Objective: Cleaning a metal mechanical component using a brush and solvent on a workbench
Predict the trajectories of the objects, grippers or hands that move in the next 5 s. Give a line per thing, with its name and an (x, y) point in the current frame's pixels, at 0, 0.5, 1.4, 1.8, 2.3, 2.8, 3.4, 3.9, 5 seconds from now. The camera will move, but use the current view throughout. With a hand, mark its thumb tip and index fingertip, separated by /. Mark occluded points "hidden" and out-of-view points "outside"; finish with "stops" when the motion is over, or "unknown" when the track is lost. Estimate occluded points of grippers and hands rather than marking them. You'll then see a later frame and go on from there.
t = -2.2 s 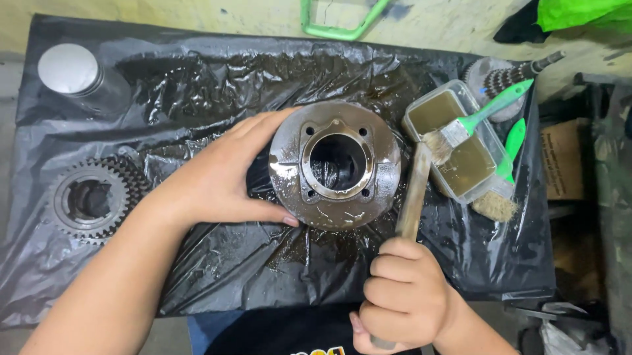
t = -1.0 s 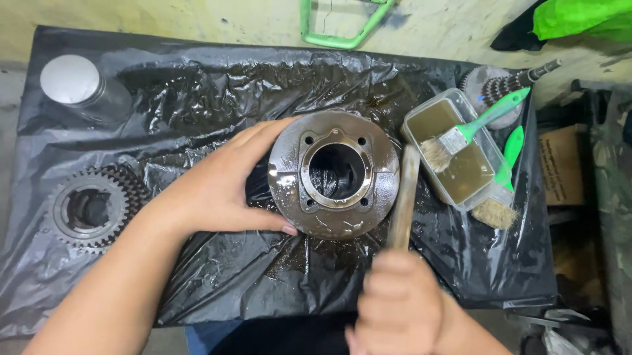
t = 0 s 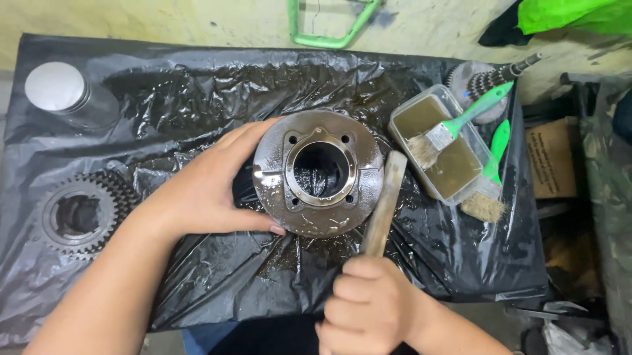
wooden-handled wire brush: (374, 245) (390, 219) (376, 250) (376, 252) (373, 246) (380, 227) (371, 250) (379, 227) (389, 217)
right hand: (312, 334)/(344, 328) (336, 303)/(366, 302) (311, 343)/(356, 341) (310, 347)/(355, 343) (313, 333)/(348, 330) (320, 315)/(352, 313) (309, 342)/(340, 337) (314, 307)/(352, 311) (325, 290)/(365, 296)

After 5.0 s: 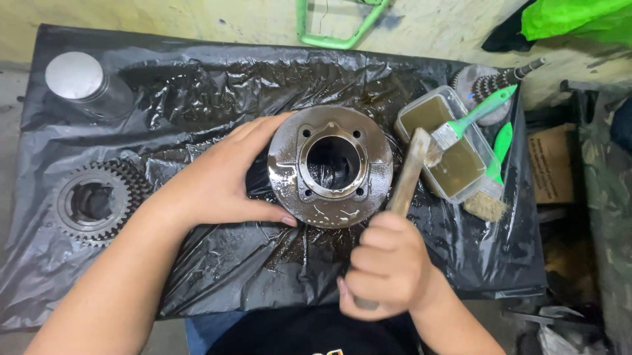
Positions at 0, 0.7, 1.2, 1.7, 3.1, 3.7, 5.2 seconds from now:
wooden-handled wire brush: (397, 209) (396, 211) (386, 233) (385, 238) (388, 220) (366, 255) (358, 263)
right hand: (334, 278)/(372, 285) (337, 281)/(372, 286) (325, 319)/(359, 320) (329, 323)/(361, 322) (325, 293)/(359, 300) (289, 331)/(327, 334) (273, 345)/(307, 342)

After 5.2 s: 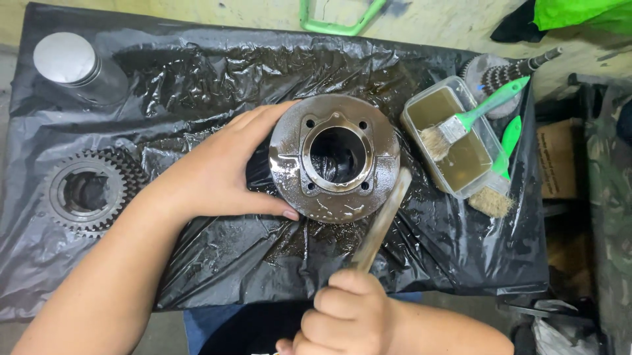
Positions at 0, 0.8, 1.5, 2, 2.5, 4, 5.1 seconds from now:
wooden-handled wire brush: (363, 258) (367, 254) (375, 248) (386, 231) (385, 244) (394, 225) (364, 253)
right hand: (276, 340)/(310, 337) (285, 337)/(312, 330) (295, 338)/(324, 331) (313, 326)/(336, 319) (317, 348)/(345, 335) (336, 320)/(360, 317) (286, 330)/(310, 328)

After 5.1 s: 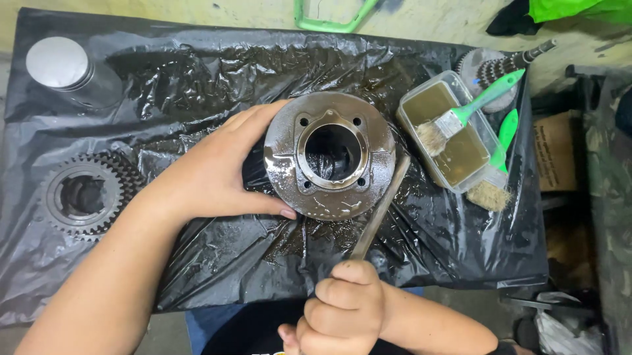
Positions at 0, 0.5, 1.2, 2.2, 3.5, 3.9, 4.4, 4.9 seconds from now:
wooden-handled wire brush: (361, 248) (377, 235) (373, 232) (349, 256) (357, 242) (359, 239) (375, 224) (355, 244)
right hand: (284, 327)/(308, 325) (313, 323)/(336, 314) (304, 306)/(329, 307) (263, 328)/(296, 330) (252, 315)/(293, 309) (257, 315)/(295, 312) (281, 302)/(314, 295) (254, 324)/(292, 322)

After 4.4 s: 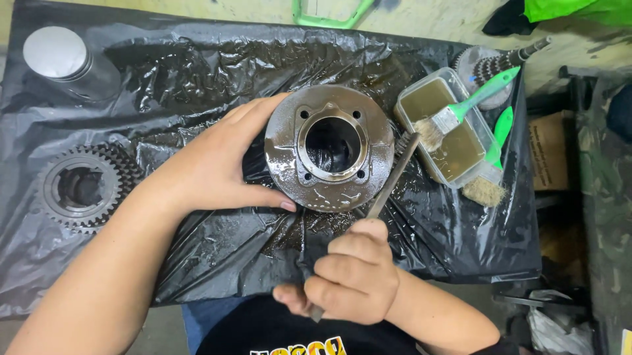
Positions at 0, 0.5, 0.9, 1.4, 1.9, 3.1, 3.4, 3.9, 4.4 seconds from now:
wooden-handled wire brush: (373, 215) (353, 235) (361, 228) (351, 246) (358, 241) (369, 227) (354, 245) (355, 237) (365, 223)
right hand: (281, 291)/(313, 286) (254, 312)/(292, 311) (263, 308)/(305, 303) (253, 319)/(292, 317) (272, 315)/(312, 319) (294, 301)/(322, 295) (269, 317)/(305, 312) (266, 309)/(299, 309) (283, 289)/(305, 298)

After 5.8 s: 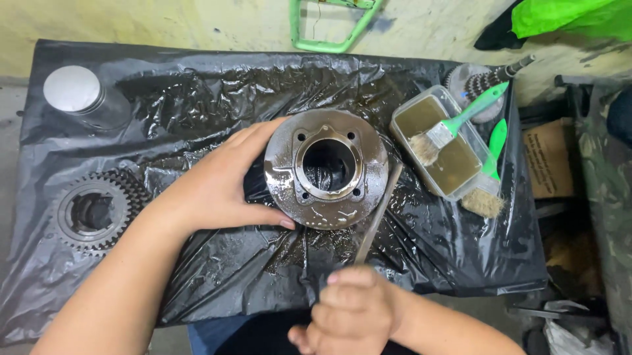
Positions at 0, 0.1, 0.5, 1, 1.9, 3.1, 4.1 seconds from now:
wooden-handled wire brush: (361, 256) (376, 232) (377, 225) (362, 233) (341, 257) (351, 254) (371, 239)
right hand: (295, 337)/(328, 334) (315, 308)/(337, 306) (317, 296)/(337, 303) (273, 298)/(306, 303) (245, 322)/(284, 320) (277, 324)/(307, 325) (310, 329)/(344, 317)

